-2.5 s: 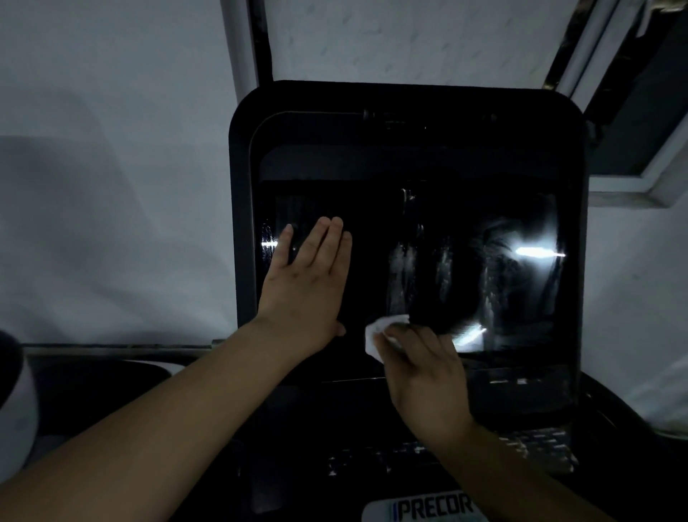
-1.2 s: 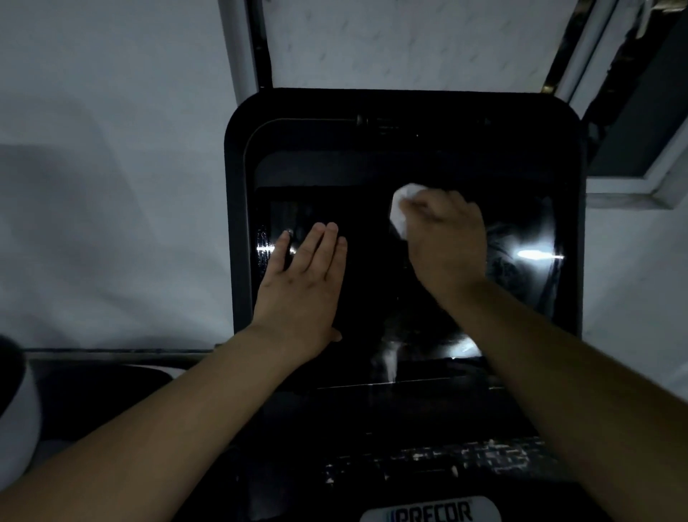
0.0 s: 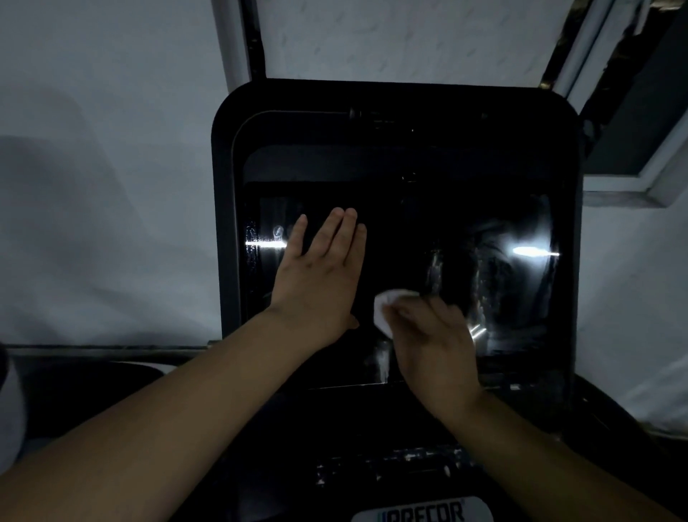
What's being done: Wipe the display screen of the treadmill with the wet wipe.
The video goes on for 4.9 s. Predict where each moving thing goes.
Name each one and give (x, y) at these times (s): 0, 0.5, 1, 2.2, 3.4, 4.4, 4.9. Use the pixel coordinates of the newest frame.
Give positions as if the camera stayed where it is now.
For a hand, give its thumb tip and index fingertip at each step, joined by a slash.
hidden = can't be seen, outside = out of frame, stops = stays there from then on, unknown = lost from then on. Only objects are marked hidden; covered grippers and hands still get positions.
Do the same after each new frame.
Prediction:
white wet wipe: (390, 308) (392, 361) (395, 350) (422, 364) (445, 293) (439, 232) (429, 194)
left hand: (363, 314)/(358, 216) (363, 317)/(359, 219) (356, 342)/(353, 247) (357, 360)/(351, 265) (383, 348)/(381, 252) (406, 322)/(400, 224) (405, 318)/(396, 221)
right hand: (396, 314)/(392, 305) (401, 364)/(397, 359) (398, 356)/(396, 348) (429, 374)/(425, 360) (456, 304)/(458, 285) (444, 250)/(438, 228) (435, 219)/(426, 187)

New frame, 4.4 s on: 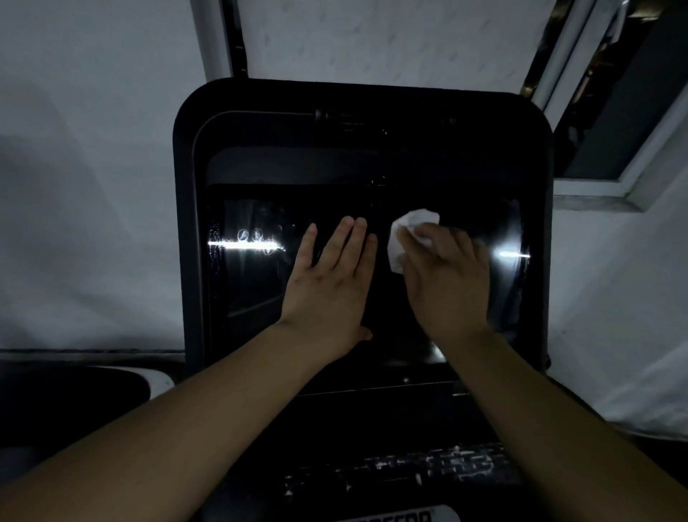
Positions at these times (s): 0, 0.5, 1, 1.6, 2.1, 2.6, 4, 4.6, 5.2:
white wet wipe: (410, 235) (399, 195) (392, 274) (426, 307) (452, 232) (454, 291) (454, 364) (498, 317) (470, 289)
left hand: (376, 326)/(369, 226) (375, 321)/(364, 223) (375, 320)/(364, 224) (393, 322)/(381, 222) (402, 321)/(396, 222) (421, 329)/(422, 231) stops
right hand: (414, 253)/(409, 230) (405, 222)/(397, 189) (404, 294)/(391, 266) (439, 333)/(424, 306) (466, 263)/(452, 233) (467, 318)/(456, 289) (463, 396)/(457, 366) (481, 348)/(492, 321) (464, 328)/(462, 294)

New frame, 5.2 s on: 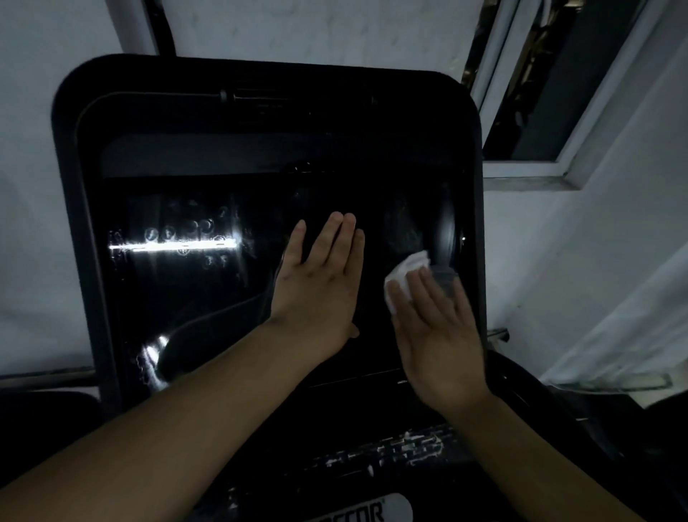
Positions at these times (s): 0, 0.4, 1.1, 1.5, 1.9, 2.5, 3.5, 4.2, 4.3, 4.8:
white wet wipe: (405, 274) (407, 208) (345, 186) (319, 168) (286, 153) (423, 177) (386, 270) (348, 272) (398, 251) (427, 245)
left hand: (361, 322)/(354, 222) (361, 321)/(353, 222) (348, 284)/(316, 184) (319, 286)/(278, 187) (315, 284)/(277, 186) (309, 290)/(271, 187) (312, 291)/(277, 188) (291, 330)/(271, 224) (292, 331)/(270, 226) (274, 361)/(263, 246)
right hand: (400, 315)/(399, 280) (399, 248)/(402, 215) (345, 240)/(339, 205) (316, 221)/(315, 185) (287, 204)/(290, 175) (409, 218)/(416, 187) (386, 322)/(376, 286) (357, 317)/(346, 285) (396, 292)/(390, 259) (420, 277)/(418, 249)

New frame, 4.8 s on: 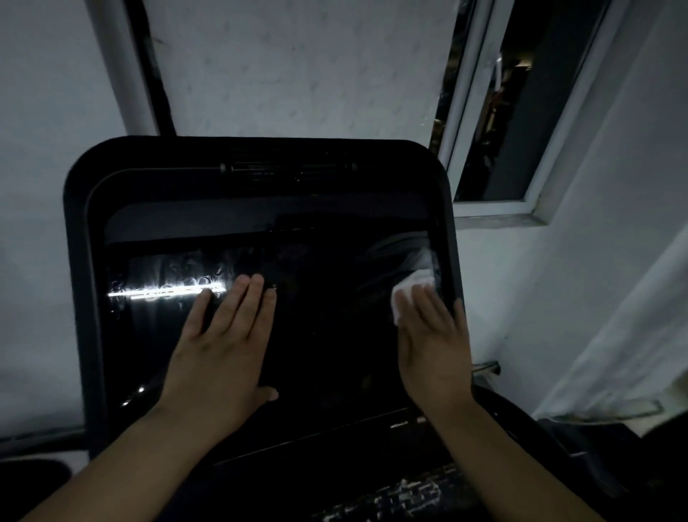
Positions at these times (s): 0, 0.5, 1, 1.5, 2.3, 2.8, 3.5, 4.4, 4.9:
white wet wipe: (411, 290) (401, 287) (310, 355) (412, 306) (378, 359) (433, 358) (310, 302) (154, 260) (111, 280)
left hand: (269, 412)/(258, 297) (294, 375)/(275, 277) (284, 377)/(265, 279) (288, 379)/(264, 279) (280, 399)/(263, 290) (267, 406)/(246, 301) (238, 421)/(210, 316) (167, 450)/(120, 349) (118, 482)/(91, 362)
right hand: (407, 321)/(403, 294) (398, 327)/(393, 295) (318, 405)/(306, 373) (398, 341)/(400, 311) (383, 409)/(371, 373) (426, 402)/(424, 367) (304, 350)/(304, 317) (177, 317)/(154, 279) (143, 335)/(117, 300)

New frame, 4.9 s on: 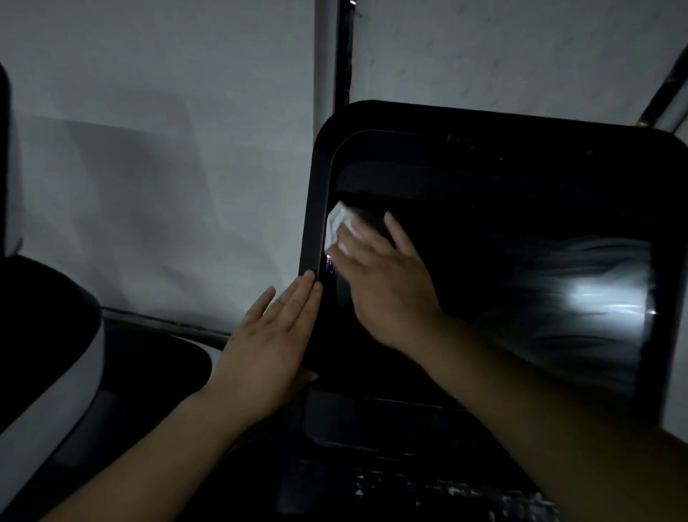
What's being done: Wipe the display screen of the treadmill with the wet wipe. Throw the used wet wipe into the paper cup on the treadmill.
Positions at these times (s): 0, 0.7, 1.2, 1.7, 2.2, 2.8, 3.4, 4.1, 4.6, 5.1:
white wet wipe: (340, 226) (415, 361) (513, 366) (591, 401) (589, 410) outside hidden hidden hidden hidden
left hand: (308, 385)/(309, 287) (300, 400)/(306, 293) (303, 405)/(310, 299) (363, 407)/(372, 305) (462, 443)/(466, 324) outside unknown
right hand: (356, 277)/(335, 244) (437, 402)/(417, 382) (523, 391)/(515, 386) (600, 406)/(592, 400) (606, 429)/(595, 413) outside unknown

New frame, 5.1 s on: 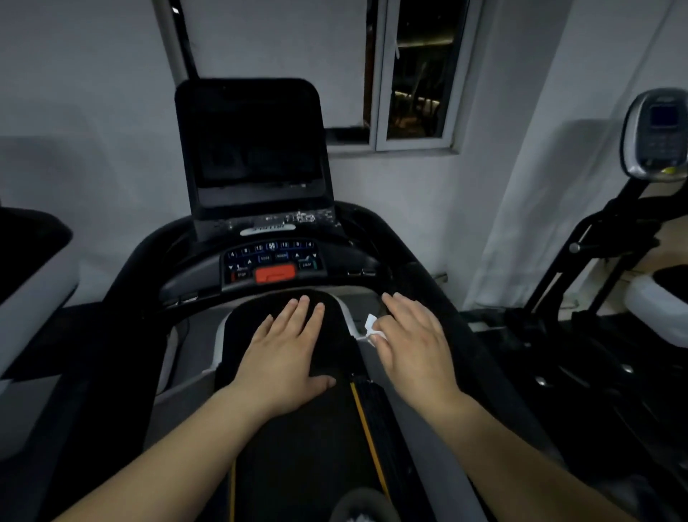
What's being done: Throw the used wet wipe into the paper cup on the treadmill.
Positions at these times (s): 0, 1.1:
white wet wipe: (373, 328) (381, 504)
left hand: (337, 374)/(320, 296) outside/(345, 459)
right hand: (375, 338)/(378, 337) (381, 502)/(384, 505)

